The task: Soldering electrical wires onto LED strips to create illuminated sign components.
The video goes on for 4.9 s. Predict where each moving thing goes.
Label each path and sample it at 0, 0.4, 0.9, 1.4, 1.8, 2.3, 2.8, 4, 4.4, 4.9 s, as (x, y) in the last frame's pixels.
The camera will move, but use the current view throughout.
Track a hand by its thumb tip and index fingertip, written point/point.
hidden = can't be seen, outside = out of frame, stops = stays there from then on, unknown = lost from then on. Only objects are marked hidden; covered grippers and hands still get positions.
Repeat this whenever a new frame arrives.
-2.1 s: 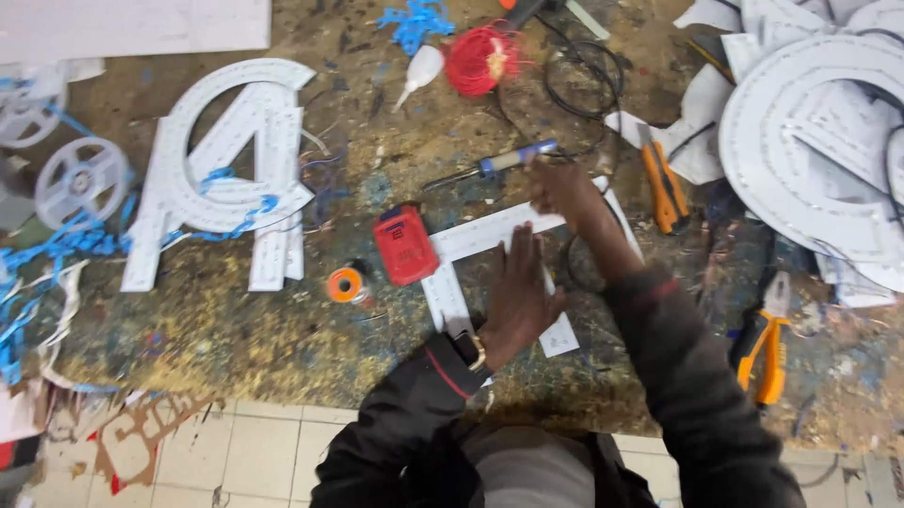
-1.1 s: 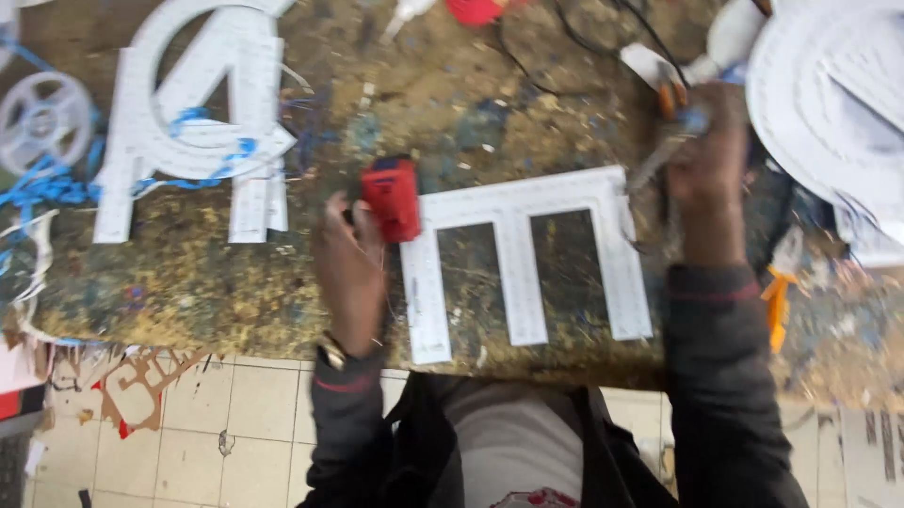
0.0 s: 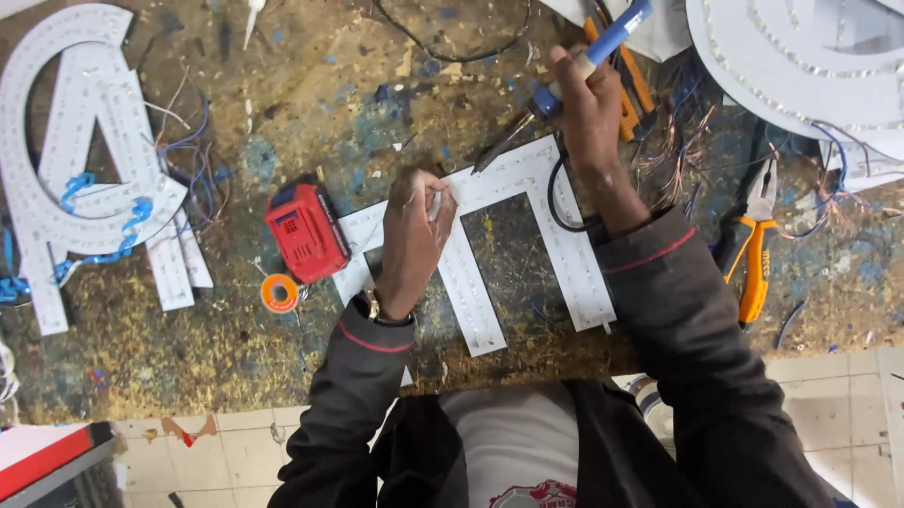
blue-handled soldering iron: (551, 97) (551, 90) (540, 100) (535, 105) stops
thin strand of solder wire: (435, 202) (438, 194) (442, 183) (446, 172) stops
left hand: (451, 190)/(440, 191) (429, 204)/(434, 177) (425, 203)/(427, 210) (442, 178)/(437, 180) stops
right hand: (559, 54)/(558, 79) (566, 49)/(563, 79) (549, 61)/(546, 90) (548, 65)/(541, 93) (544, 72)/(541, 87) (548, 75)/(542, 90) (545, 77)/(540, 92) (545, 72)/(540, 90) (545, 71)/(542, 95) (558, 83)/(550, 85)

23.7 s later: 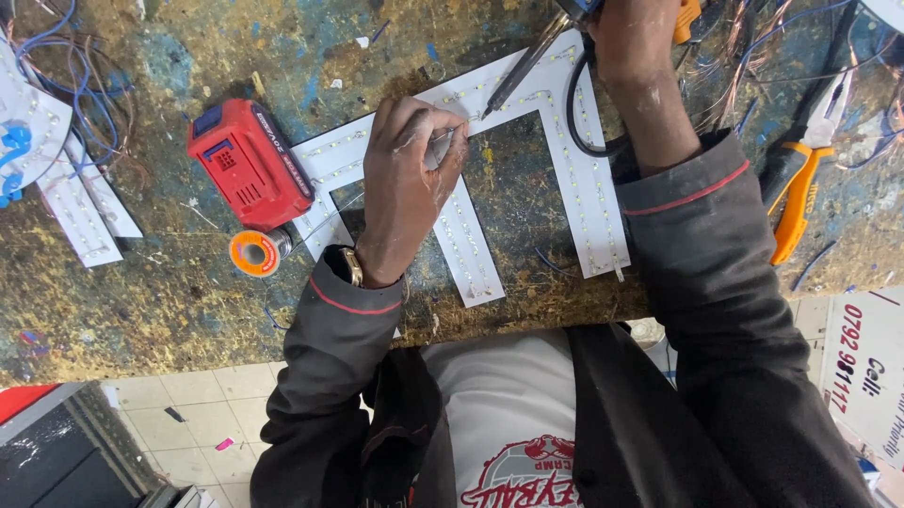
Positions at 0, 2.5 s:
thin strand of solder wire: (470, 120) (428, 105)
left hand: (459, 126)/(461, 133) (421, 118)/(418, 113)

